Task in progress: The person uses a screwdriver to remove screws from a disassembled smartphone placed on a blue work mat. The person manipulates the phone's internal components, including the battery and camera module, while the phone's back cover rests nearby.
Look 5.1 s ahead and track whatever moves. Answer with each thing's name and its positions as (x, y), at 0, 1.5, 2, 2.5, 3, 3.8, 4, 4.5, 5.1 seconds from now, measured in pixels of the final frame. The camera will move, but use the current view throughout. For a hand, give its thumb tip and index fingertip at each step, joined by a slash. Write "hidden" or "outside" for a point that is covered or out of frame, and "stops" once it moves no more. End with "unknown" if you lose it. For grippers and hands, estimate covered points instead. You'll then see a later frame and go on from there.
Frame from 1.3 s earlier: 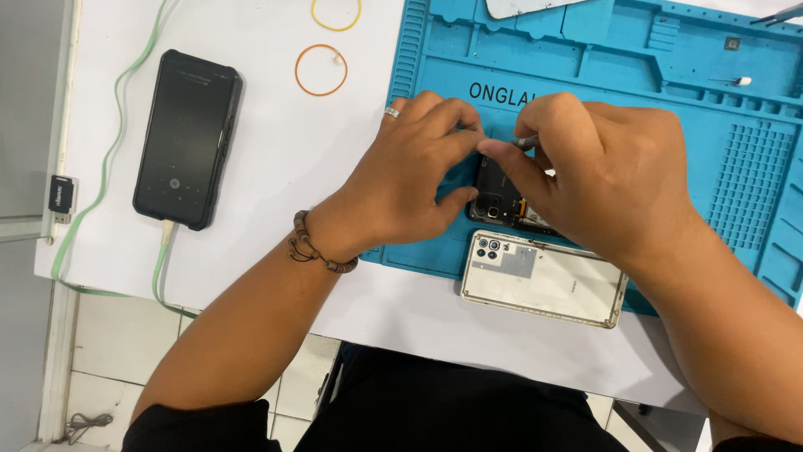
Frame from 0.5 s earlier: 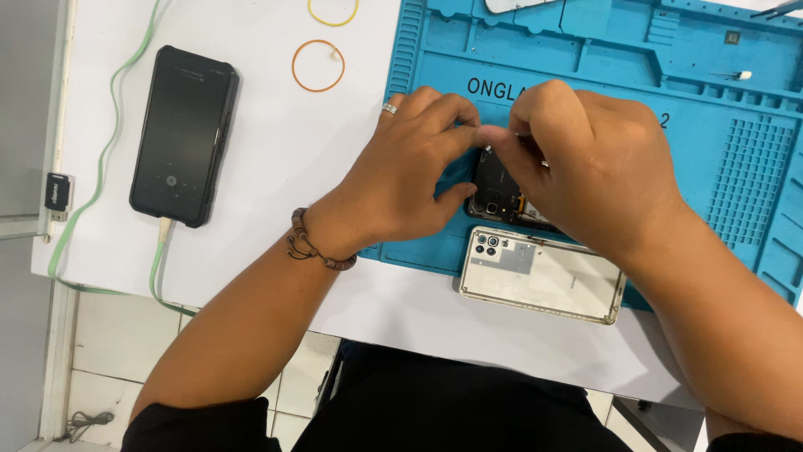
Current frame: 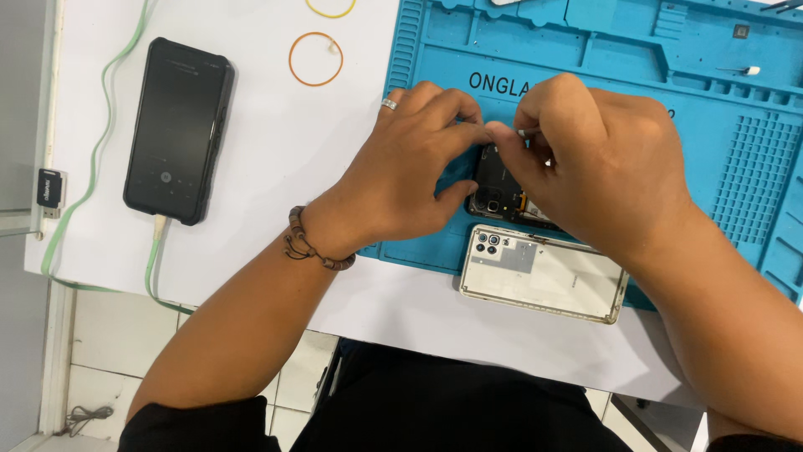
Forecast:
gray precision screwdriver: (528, 132) (526, 135) (519, 135) (522, 129) (610, 133) (585, 144) (561, 151) stops
left hand: (468, 189)/(494, 139) (469, 189)/(488, 145) (471, 191)/(491, 148) (468, 189)/(483, 151) (502, 210)/(518, 155) (504, 219)/(524, 154) (507, 215)/(526, 154) (507, 213)/(535, 155) (518, 211)/(534, 153)
right hand: (504, 120)/(544, 124) (488, 128)/(546, 125) (515, 141)/(524, 113) (498, 124)/(523, 114) (577, 143)/(624, 104) (543, 145)/(605, 130) (567, 156)/(588, 140) (589, 152)/(590, 150) (585, 149)/(604, 181)

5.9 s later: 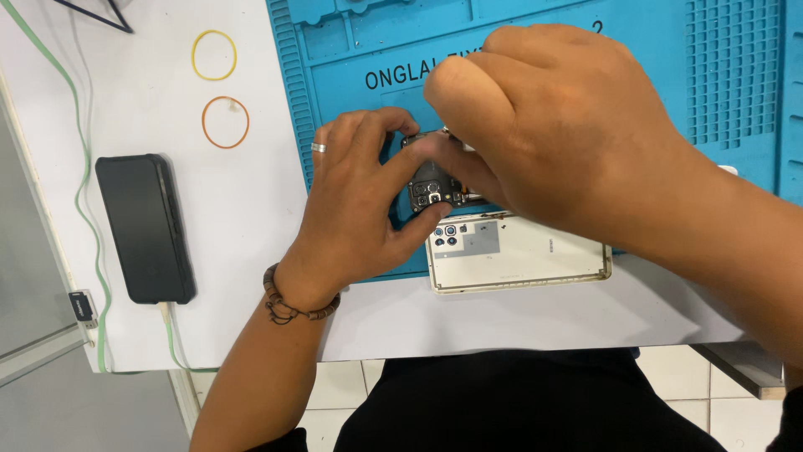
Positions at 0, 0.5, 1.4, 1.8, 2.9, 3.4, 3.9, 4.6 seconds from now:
gray precision screwdriver: (449, 132) (462, 123) (484, 107) (489, 98) (493, 115) (459, 132) hidden hidden
left hand: (448, 201)/(440, 148) (448, 200)/(437, 144) (435, 213)/(417, 148) (436, 215)/(418, 150) (436, 214)/(422, 157) (437, 207)/(426, 154) (445, 204)/(433, 153) (450, 203)/(438, 154)
right hand: (432, 115)/(489, 118) (456, 99)/(485, 122) (458, 119)/(477, 90) (455, 114)/(481, 86) (440, 142)/(509, 89) (444, 165)/(464, 108) (454, 145)/(447, 167) (485, 135)/(487, 150)

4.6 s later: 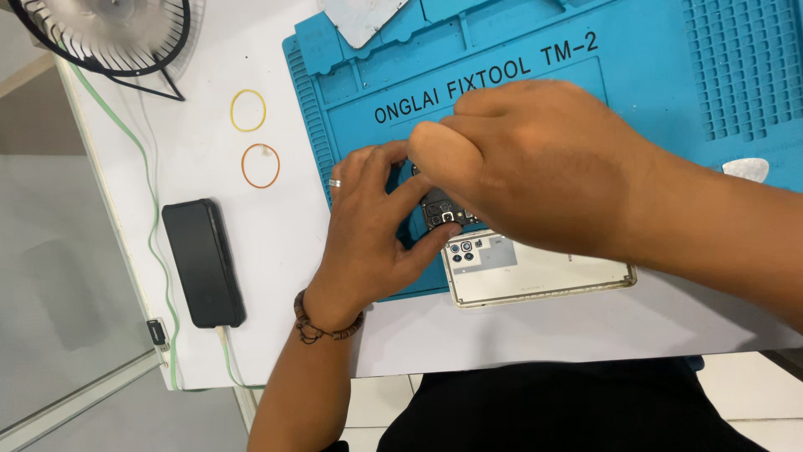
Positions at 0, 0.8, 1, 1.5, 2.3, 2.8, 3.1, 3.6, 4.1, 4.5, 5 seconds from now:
gray precision screwdriver: hidden hidden hidden hidden hidden (445, 170) (451, 161) (448, 164) (459, 153) (469, 155) (463, 161)
left hand: (459, 221)/(444, 176) (460, 224)/(443, 173) (460, 225)/(445, 169) (452, 226)/(447, 175) (453, 228)/(442, 174) (449, 227)/(437, 172) (450, 229)/(433, 173) (448, 228)/(431, 175) (445, 228)/(430, 176) (446, 230)/(427, 165) (442, 236)/(410, 166)
right hand: (485, 154)/(485, 170) (463, 153)/(467, 174) (465, 162)/(469, 178) (429, 181)/(449, 159) (452, 157)/(442, 162) (457, 164)/(452, 162) (424, 184)/(452, 134) (416, 192)/(456, 142) (418, 175)/(460, 127) (427, 165)/(478, 136) (425, 166)/(475, 147)

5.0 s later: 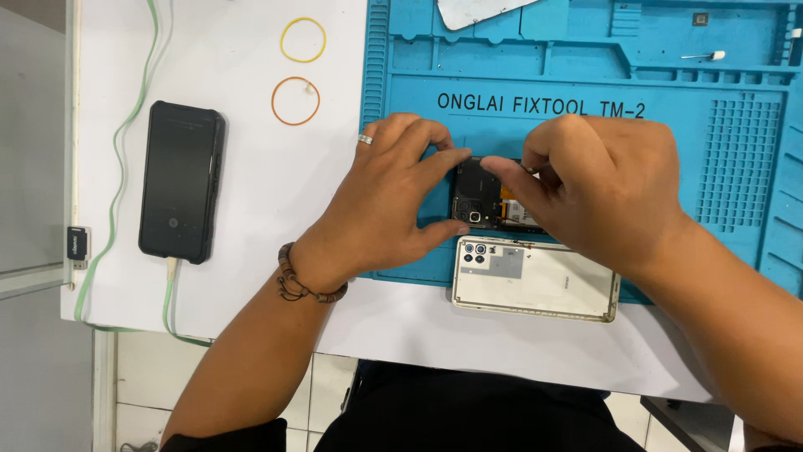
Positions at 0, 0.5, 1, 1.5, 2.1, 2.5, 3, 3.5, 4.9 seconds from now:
right hand: (487, 161)/(546, 159) (494, 160)/(546, 157) (491, 164)/(540, 171) (497, 158)/(545, 194) (496, 159)/(542, 168) (493, 155)/(537, 151) (491, 163)/(544, 161) stops

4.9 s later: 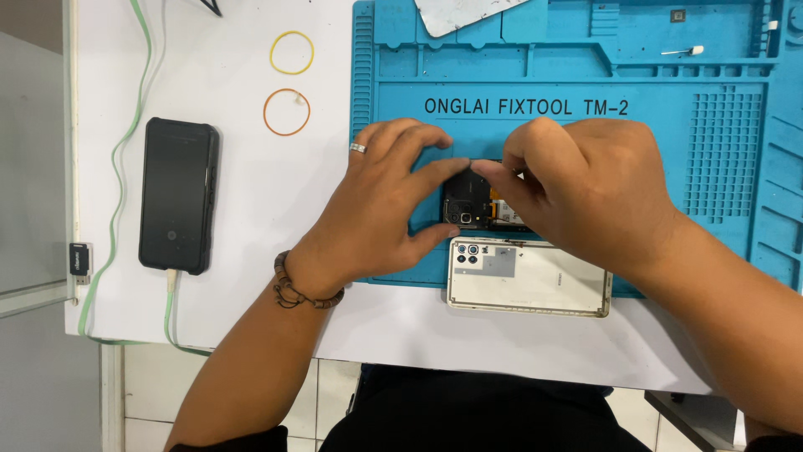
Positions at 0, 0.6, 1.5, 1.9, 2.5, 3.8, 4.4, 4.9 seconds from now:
gray precision screwdriver: (521, 173) (510, 167) (516, 173) (510, 173) (526, 157) (524, 195) hidden hidden
left hand: (459, 231)/(463, 167) (473, 227)/(477, 187) (475, 229)/(475, 191) (474, 230)/(474, 192) (474, 229)/(476, 188) (467, 236)/(469, 182) stops
right hand: (479, 164)/(531, 164) (514, 164)/(519, 156) (507, 167)/(527, 163) (501, 165)/(522, 166) (483, 160)/(540, 150) (517, 205)/(522, 184) (511, 232)/(515, 236) (507, 226)/(523, 244)

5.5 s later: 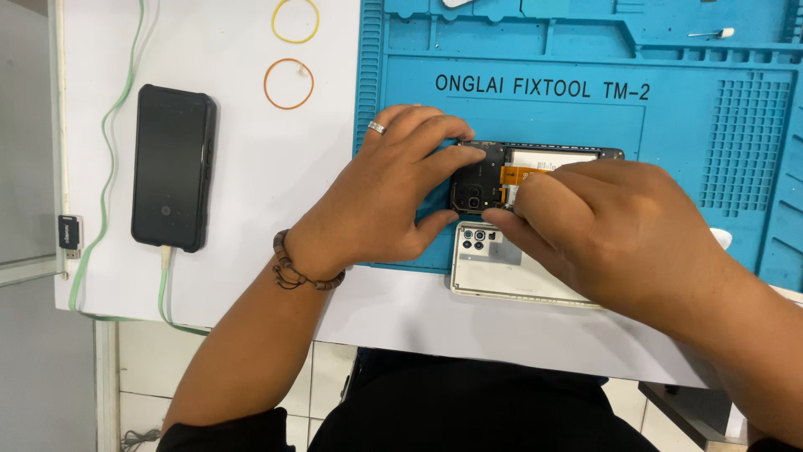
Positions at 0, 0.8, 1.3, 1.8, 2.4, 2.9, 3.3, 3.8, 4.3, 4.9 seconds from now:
gray precision screwdriver: hidden (502, 197) (499, 197) (479, 208) (481, 206) (486, 207) (489, 209) hidden hidden hidden
right hand: (498, 213)/(563, 225) (484, 196)/(511, 184) (471, 200)/(504, 187) (465, 228)/(472, 198) (441, 222)/(492, 194) (445, 209)/(498, 207) (438, 215)/(501, 200) (454, 198)/(500, 209) (446, 206)/(491, 212) (457, 205)/(493, 219)

